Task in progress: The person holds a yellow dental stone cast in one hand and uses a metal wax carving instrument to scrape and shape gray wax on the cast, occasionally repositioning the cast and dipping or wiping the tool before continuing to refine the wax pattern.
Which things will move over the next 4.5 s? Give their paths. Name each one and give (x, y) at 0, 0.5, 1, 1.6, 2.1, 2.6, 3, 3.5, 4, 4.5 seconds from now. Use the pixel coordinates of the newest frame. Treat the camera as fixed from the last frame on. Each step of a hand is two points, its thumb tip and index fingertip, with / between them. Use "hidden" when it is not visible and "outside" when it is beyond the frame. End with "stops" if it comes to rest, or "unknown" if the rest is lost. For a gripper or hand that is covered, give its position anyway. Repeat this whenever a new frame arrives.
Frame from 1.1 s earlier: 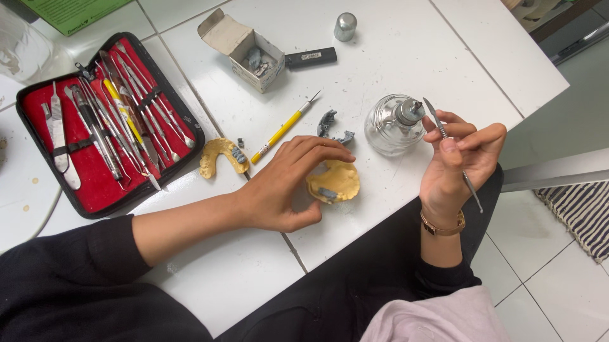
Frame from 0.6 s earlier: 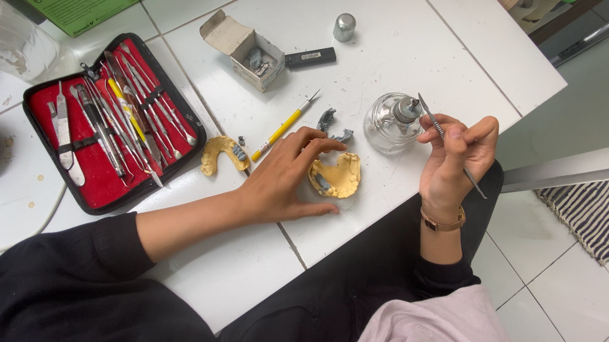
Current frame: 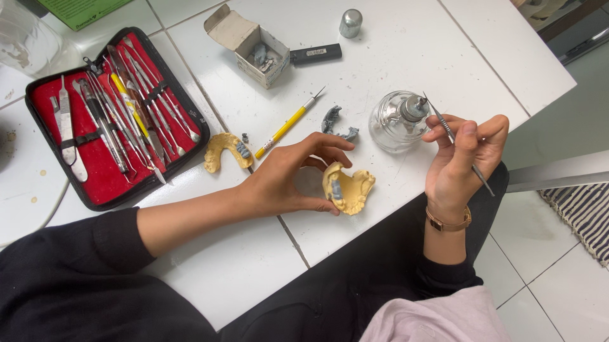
yellow dental cast with full palate and gray wax: (348, 189) (349, 187) (340, 175) stops
metal wax carving instrument: (459, 144) (465, 143) (390, 231) (374, 233) (375, 234) (377, 234) (378, 234) (380, 233) (384, 235) (386, 235)
left hand: (335, 217)/(351, 148) (344, 204)/(362, 160) (334, 169)/(370, 151) (338, 181)/(370, 164) (339, 181)/(369, 166) (337, 181)/(368, 164) (337, 181)/(367, 162) (337, 182)/(366, 162) (339, 183)/(366, 161) (340, 187)/(369, 164)
right hand: (469, 123)/(468, 140) (472, 123)/(474, 137) (379, 215)/(399, 214) (362, 220)/(382, 222) (363, 219)/(383, 221) (367, 218)/(386, 219) (368, 217)/(386, 219) (371, 217)/(389, 217) (377, 217)/(393, 217) (376, 216)/(390, 216)

